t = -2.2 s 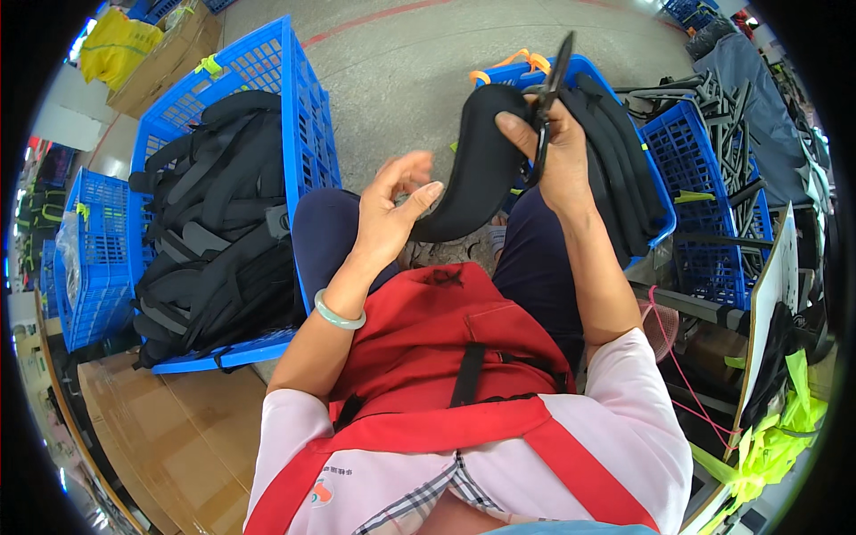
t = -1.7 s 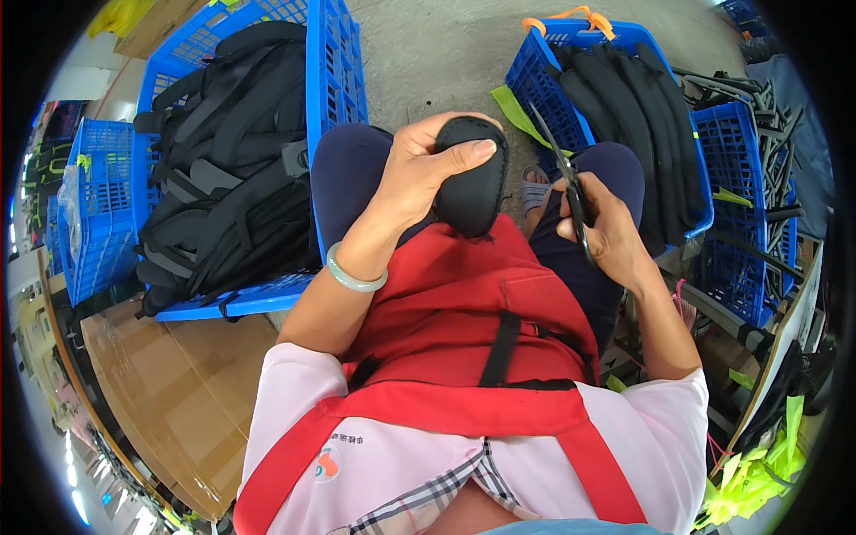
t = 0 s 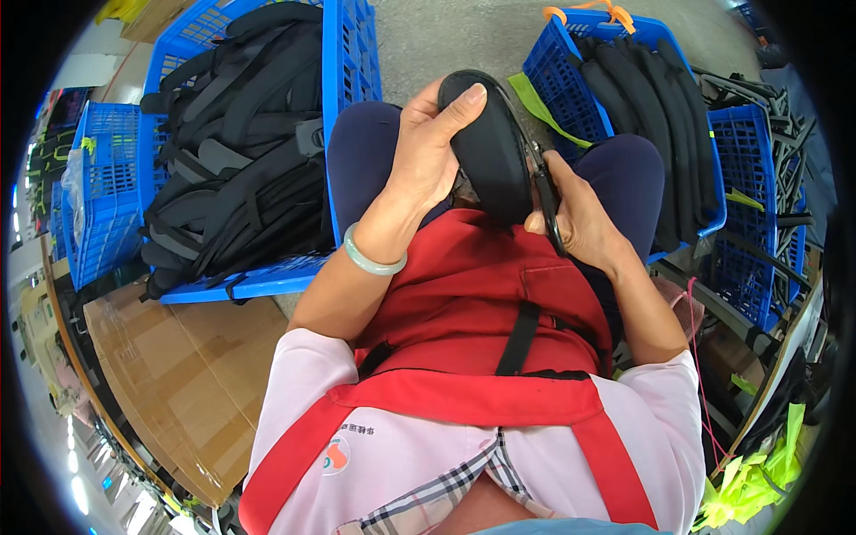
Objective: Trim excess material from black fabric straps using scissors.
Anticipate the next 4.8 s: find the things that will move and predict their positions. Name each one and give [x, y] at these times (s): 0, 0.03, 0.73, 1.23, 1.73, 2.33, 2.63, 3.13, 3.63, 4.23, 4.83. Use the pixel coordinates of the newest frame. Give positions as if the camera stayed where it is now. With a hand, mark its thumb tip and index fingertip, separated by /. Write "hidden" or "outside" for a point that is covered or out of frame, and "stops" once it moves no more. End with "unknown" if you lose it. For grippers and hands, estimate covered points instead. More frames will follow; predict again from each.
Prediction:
black-handled scissors: [538, 169] [538, 169] [578, 174] [615, 198] [639, 215] [661, 243] [661, 246] [661, 245] [675, 186] [560, 175] [550, 179]
curved black padded strap: [492, 158] [493, 158] [519, 179] [535, 198] [560, 217] [594, 224] [597, 233] [592, 244] [568, 160] [440, 65] [441, 67]
left hand: [475, 90]/[482, 90] [477, 91]/[483, 91] [530, 130]/[530, 124] [564, 166]/[562, 163] [592, 204]/[591, 189] [613, 251]/[612, 237] [612, 259]/[609, 247] [606, 267]/[602, 253] [550, 167]/[549, 204] [505, 119]/[497, 93] [500, 125]/[494, 102]
right hand: [515, 218]/[539, 190] [516, 218]/[538, 190] [561, 227]/[583, 206] [601, 247]/[634, 230] [626, 267]/[661, 245] [656, 295]/[688, 261] [660, 301]/[697, 262] [662, 293]/[702, 256] [661, 234]/[696, 218] [537, 226]/[573, 195] [534, 238]/[560, 217]

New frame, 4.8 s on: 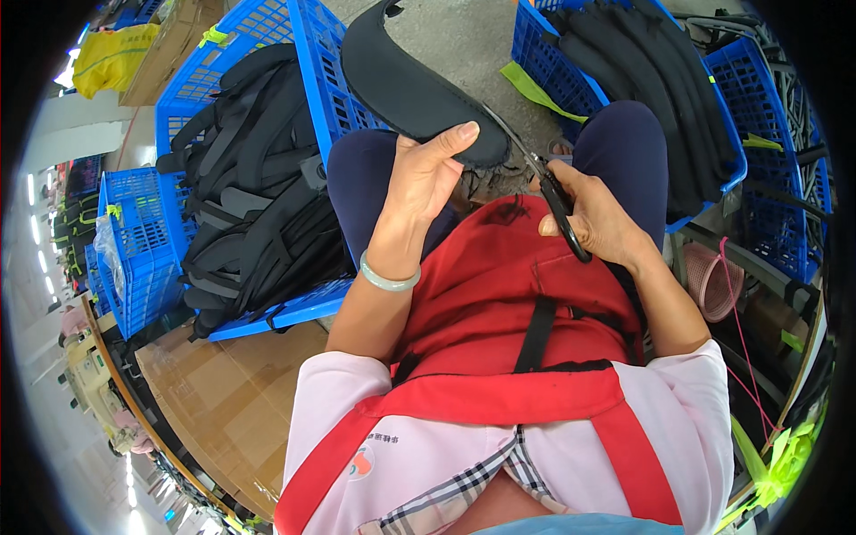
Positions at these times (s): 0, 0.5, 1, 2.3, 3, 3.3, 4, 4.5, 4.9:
black-handled scissors: [538, 167] [547, 166] [537, 164] [518, 157] [522, 158] [510, 144] [506, 140] [507, 145] [510, 147]
curved black padded strap: [399, 88] [416, 81] [413, 85] [415, 90] [414, 98] [413, 90] [411, 98] [415, 101] [413, 105]
left hand: [469, 128]/[457, 107] [490, 146]/[482, 128] [483, 142]/[475, 124] [458, 126]/[453, 112] [442, 115]/[434, 101] [460, 124]/[450, 109] [445, 119]/[437, 102] [462, 130]/[454, 114] [448, 122]/[438, 104]
right hand: [530, 231]/[558, 203] [538, 225]/[567, 191] [529, 222]/[560, 194] [512, 221]/[541, 176] [520, 199]/[541, 175] [517, 199]/[529, 161] [517, 195]/[534, 163] [517, 192]/[530, 168] [527, 205]/[535, 166]

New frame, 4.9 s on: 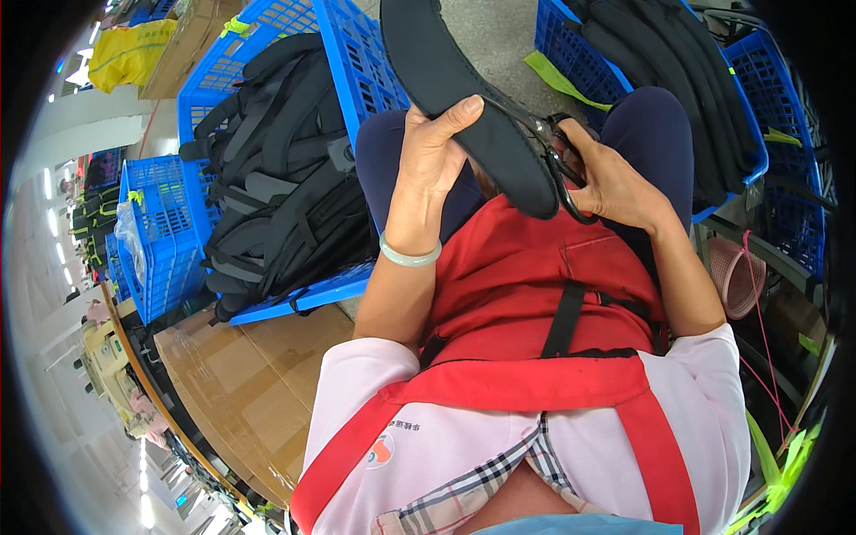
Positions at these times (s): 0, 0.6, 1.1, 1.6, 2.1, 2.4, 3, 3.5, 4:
curved black padded strap: [444, 83] [464, 107] [465, 91] [468, 94] [467, 95] [477, 101] [474, 135] [470, 126] [475, 133]
left hand: [479, 100]/[468, 83] [469, 91]/[464, 79] [491, 105]/[480, 84] [491, 107]/[483, 88] [486, 102]/[477, 86] [493, 108]/[488, 89] [469, 111]/[458, 87] [475, 120]/[463, 101] [480, 122]/[470, 101]
right hand: [557, 186]/[564, 148] [550, 167]/[563, 150] [543, 172]/[558, 142] [546, 166]/[560, 147] [539, 162]/[555, 138] [540, 160]/[557, 139] [555, 166]/[568, 139] [547, 176]/[561, 147] [547, 184]/[562, 156]

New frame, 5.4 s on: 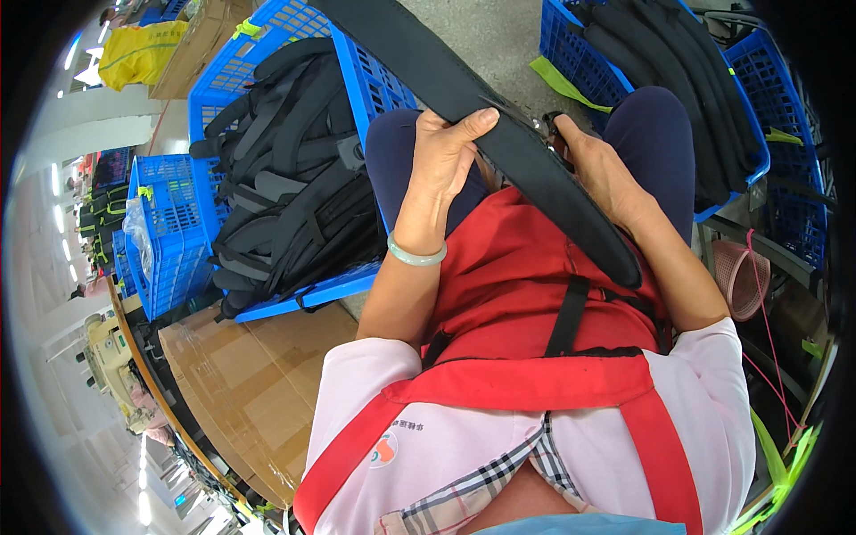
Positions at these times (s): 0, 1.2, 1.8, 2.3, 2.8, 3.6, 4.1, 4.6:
curved black padded strap: [495, 128] [503, 136] [498, 134] [500, 140] [495, 152] [507, 155] [505, 162] [512, 161]
left hand: [491, 114]/[483, 99] [493, 116]/[487, 100] [489, 115]/[484, 98] [486, 112]/[477, 98] [469, 112]/[465, 97] [480, 109]/[471, 98] [465, 108]/[462, 95] [480, 113]/[473, 98]
right hand: [552, 162]/[561, 140] [551, 180]/[558, 141] [538, 175]/[552, 154] [537, 175]/[549, 144] [538, 189]/[550, 147] [541, 176]/[554, 151] stops

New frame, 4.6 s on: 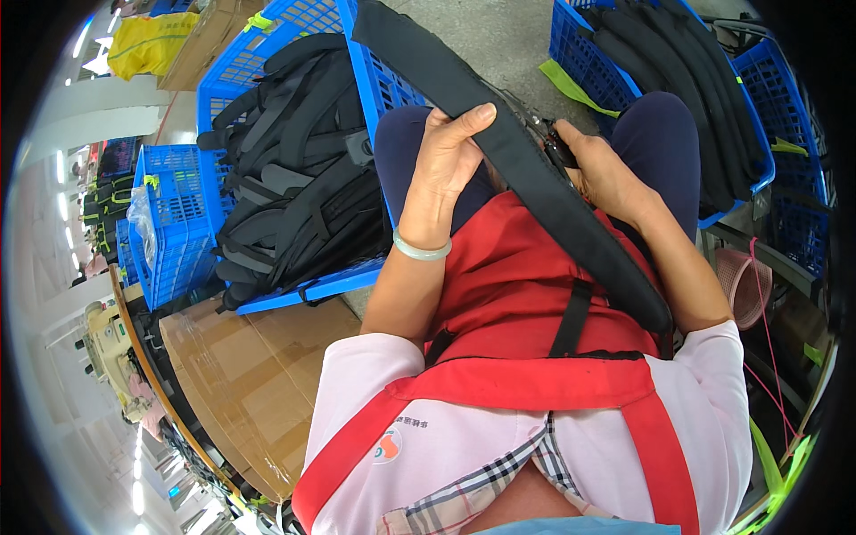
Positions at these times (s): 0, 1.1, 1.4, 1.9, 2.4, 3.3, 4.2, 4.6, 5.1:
black-handled scissors: [538, 127] [531, 117] [517, 108] [518, 105] [505, 93] [502, 92] [508, 95] [530, 121] [505, 106]
curved black padded strap: [519, 160] [514, 165] [516, 169] [518, 166] [517, 165] [521, 177] [529, 184] stops
left hand: [489, 112]/[482, 97] [453, 83]/[447, 73] [462, 91]/[451, 79] [450, 82]/[445, 69] [448, 84]/[445, 68] [448, 88]/[444, 71] [449, 88]/[448, 76] stops
right hand: [547, 170]/[554, 145] [540, 158]/[548, 142] [528, 146]/[540, 124] [526, 140]/[536, 125] [514, 129]/[526, 108] [529, 141]/[518, 100] [531, 162]/[522, 119] [539, 182]/[546, 146] [515, 166]/[528, 131]

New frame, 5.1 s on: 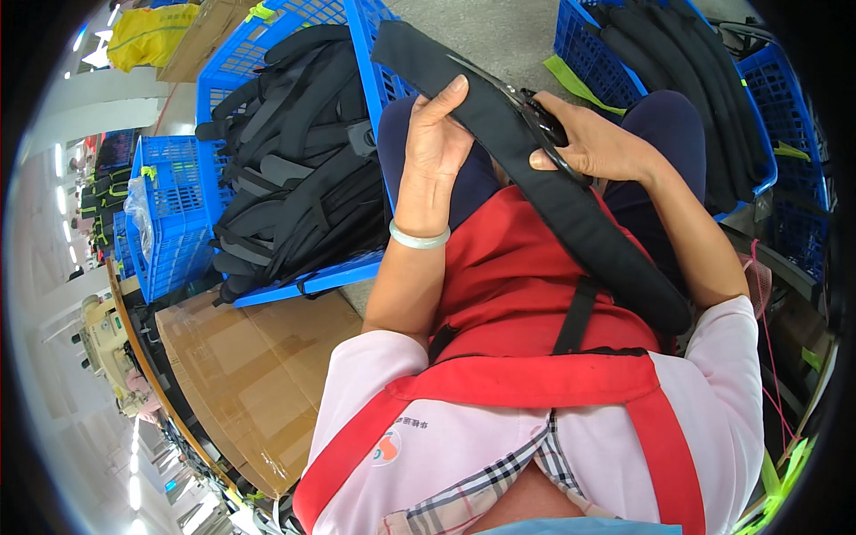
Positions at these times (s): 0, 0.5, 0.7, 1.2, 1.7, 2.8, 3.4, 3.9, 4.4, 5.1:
black-handled scissors: [515, 98] [523, 92] [513, 82] [755, 142] [724, 77] [643, 37] [451, 98] [532, 89] [536, 99] [526, 85]
curved black padded strap: [538, 177] [543, 175] [549, 182] [707, 85] [690, 77] hidden hidden hidden hidden hidden
curved black padded strap: hidden hidden hidden hidden hidden [342, 162] [305, 126] [394, 69] [410, 62] [421, 60]
left hand: [460, 81]/[460, 66] [464, 76]/[465, 61] [462, 76]/[474, 63] [472, 77]/[489, 63] [488, 89]/[500, 76] [334, 179]/[324, 165] [378, 125]/[377, 108] [456, 99]/[452, 86] [479, 111]/[474, 96] [443, 64]/[444, 57]
right hand: [525, 158]/[537, 124] [523, 123]/[540, 141] [519, 113]/[534, 109] [741, 107]/[738, 107] [705, 79]/[710, 87] [639, 44]/[641, 38] [461, 124]/[468, 98] [502, 115]/[524, 110] [509, 131]/[529, 117] [524, 142]/[539, 105]

